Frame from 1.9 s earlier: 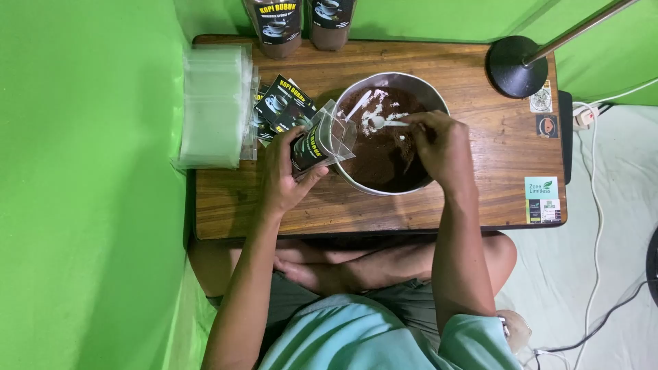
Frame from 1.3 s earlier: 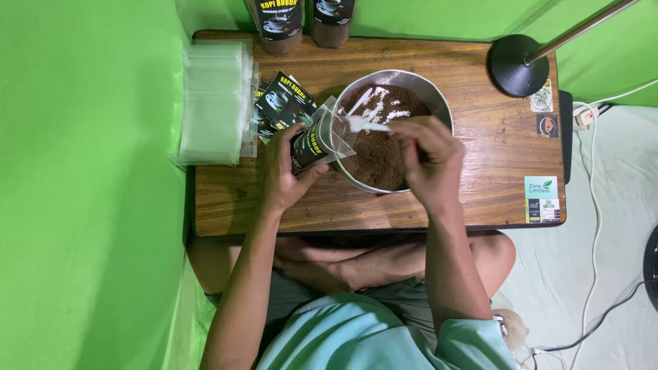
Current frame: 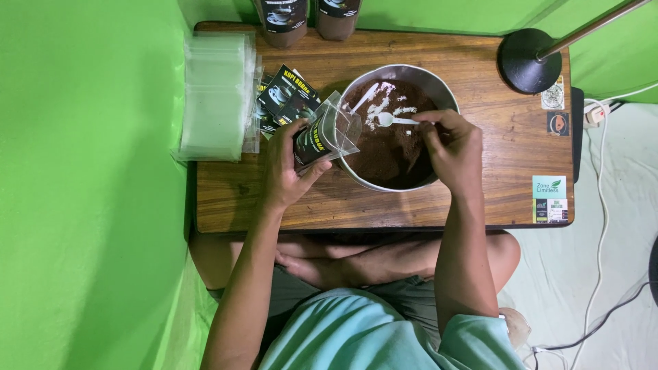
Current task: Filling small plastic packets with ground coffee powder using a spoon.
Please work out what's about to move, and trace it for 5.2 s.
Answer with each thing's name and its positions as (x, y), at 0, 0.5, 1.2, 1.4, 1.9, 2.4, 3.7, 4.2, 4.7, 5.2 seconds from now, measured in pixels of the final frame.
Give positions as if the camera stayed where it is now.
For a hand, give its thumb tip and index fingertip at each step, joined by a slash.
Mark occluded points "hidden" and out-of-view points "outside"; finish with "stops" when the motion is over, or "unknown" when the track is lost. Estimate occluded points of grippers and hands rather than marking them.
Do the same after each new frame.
small white plastic spoon: (398, 120) (383, 123) (395, 108) (392, 119) (397, 120) (378, 125) (395, 122) (392, 121) (369, 129) (343, 139)
left hand: (332, 160)/(308, 118) (332, 161)/(309, 125) (332, 158)/(307, 124) (333, 160)/(309, 124) (331, 160)/(309, 124) (333, 162)/(308, 125) (333, 161)/(310, 124) (334, 162)/(310, 124) (336, 161)/(312, 123) (341, 173)/(313, 125)
right hand: (428, 129)/(415, 119) (419, 130)/(407, 126) (433, 125)/(416, 112) (420, 128)/(406, 119) (427, 128)/(414, 118) (410, 131)/(398, 126) (423, 127)/(408, 121) (427, 125)/(413, 121) (408, 136)/(389, 127) (381, 128)/(372, 129)

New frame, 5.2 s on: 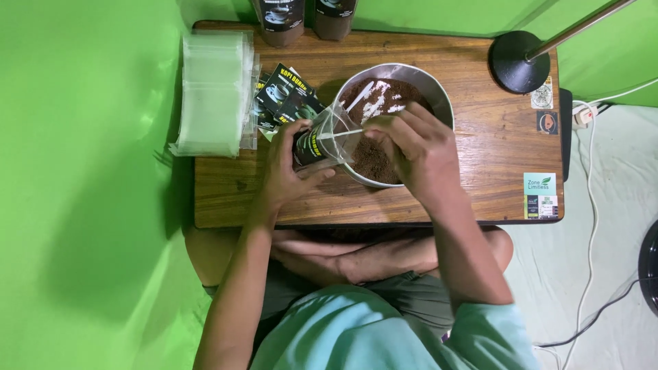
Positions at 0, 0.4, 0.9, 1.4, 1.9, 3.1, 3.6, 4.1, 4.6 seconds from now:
clear coffee packet with black label: (322, 142) (304, 140) (290, 155) (293, 156) (299, 156) stops
small white plastic spoon: (340, 135) (306, 152) (303, 153) (302, 154) (300, 155) hidden hidden hidden hidden
left hand: (337, 170)/(310, 123) (319, 160)/(310, 130) (318, 162)/(303, 131) (315, 164)/(310, 138) (322, 166)/(311, 135) (325, 165)/(307, 128) (327, 162)/(309, 131) (325, 161)/(310, 140) (333, 161)/(300, 130)
right hand: (377, 124)/(368, 125) (342, 114)/(341, 140) (329, 141)/(307, 144) (307, 143)/(319, 157) (344, 140)/(343, 148) (334, 141)/(334, 152) (343, 132)/(343, 141) (338, 130)/(335, 138) (341, 134)/(343, 140)

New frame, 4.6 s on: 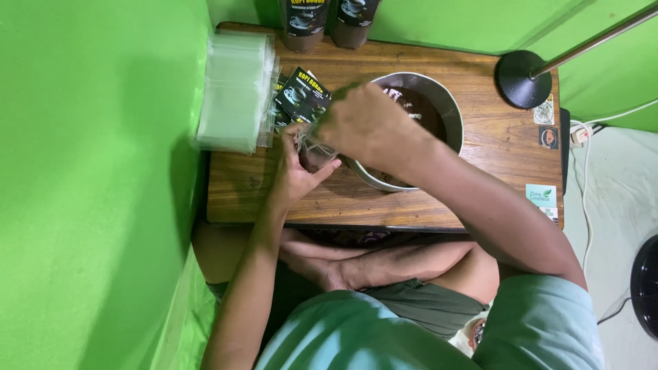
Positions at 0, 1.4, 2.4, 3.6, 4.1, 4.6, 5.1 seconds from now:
left hand: (346, 161)/(317, 130) (331, 162)/(321, 127) (338, 165)/(325, 129) (348, 167)/(323, 133) (343, 163)/(319, 138) (332, 164)/(322, 138) (328, 176)/(329, 161)
right hand: (359, 133)/(361, 139) (365, 128)/(363, 140) (357, 125)/(351, 133) (349, 138)/(348, 142) (364, 130)/(365, 134) (350, 95)/(337, 110) (324, 116)/(320, 125)

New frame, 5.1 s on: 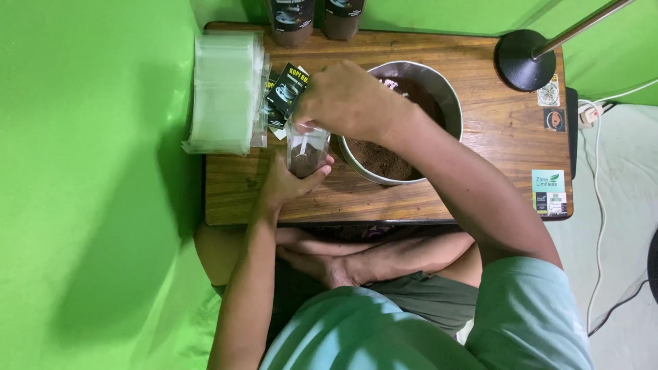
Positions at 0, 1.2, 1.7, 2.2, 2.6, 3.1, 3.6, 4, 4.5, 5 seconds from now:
left hand: (326, 173)/(326, 157) (327, 176)/(325, 158) (327, 175)/(326, 156) (329, 156)/(307, 119) (334, 165)/(304, 118) (322, 163)/(313, 134) (323, 170)/(304, 119) (323, 166)/(305, 120) (323, 167)/(310, 127) (322, 168)/(308, 126)
right hand: (316, 112)/(312, 122) (314, 117)/(302, 128) (342, 117)/(327, 127) (348, 118)/(343, 128) (311, 107)/(312, 115) (313, 108)/(310, 119) (336, 112)/(322, 110) (328, 114)/(310, 120) (317, 104)/(319, 117) (328, 112)/(323, 114)

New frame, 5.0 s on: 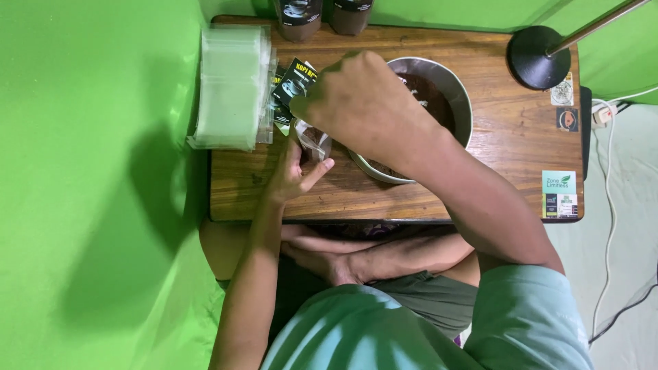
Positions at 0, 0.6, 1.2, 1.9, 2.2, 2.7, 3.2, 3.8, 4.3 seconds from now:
clear coffee packet with black label: (313, 142) (313, 138) (317, 138) (310, 135) (309, 128) (334, 129) (343, 129) stops
small white plastic spoon: (311, 133) (312, 129) (320, 131) (311, 127) (315, 121) (406, 111) (395, 116) (393, 117) (404, 111)
left hand: (329, 163)/(315, 121) (329, 162)/(316, 118) (331, 162)/(321, 120) (330, 165)/(313, 115) (335, 148)/(300, 117) (346, 148)/(329, 109) (351, 156)/(331, 106) stops
right hand: (336, 108)/(331, 110) (335, 102)/(334, 108) (327, 103)/(336, 112) (329, 96)/(331, 102) (332, 103)/(319, 105) (438, 110)/(431, 108) (415, 121)/(411, 118) (415, 124)/(404, 120) (430, 115)/(417, 110)

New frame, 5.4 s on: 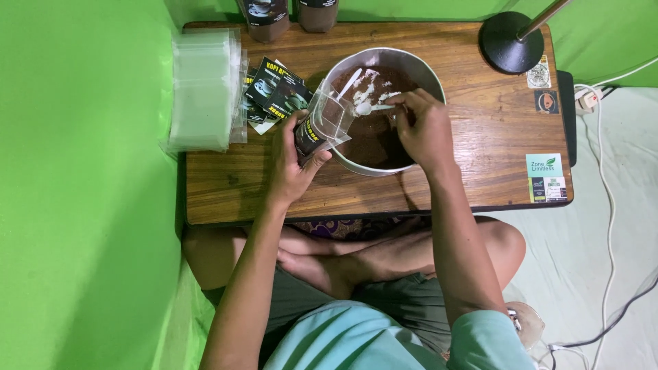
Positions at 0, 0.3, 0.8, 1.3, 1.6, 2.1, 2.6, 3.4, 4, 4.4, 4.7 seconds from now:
small white plastic spoon: (375, 107) (375, 119) (394, 95) (357, 108) (390, 87) (381, 113) (383, 98) (383, 113) (391, 98) (372, 104) (376, 94)
right hand: (401, 112)/(388, 107) (396, 120)/(387, 118) (426, 99)/(412, 93) (402, 111)/(380, 109) (429, 93)/(412, 88) (405, 115)/(391, 112) (418, 101)/(404, 95) (407, 114)/(397, 114) (420, 105)/(405, 97) (412, 109)/(392, 103) (423, 104)/(398, 97)

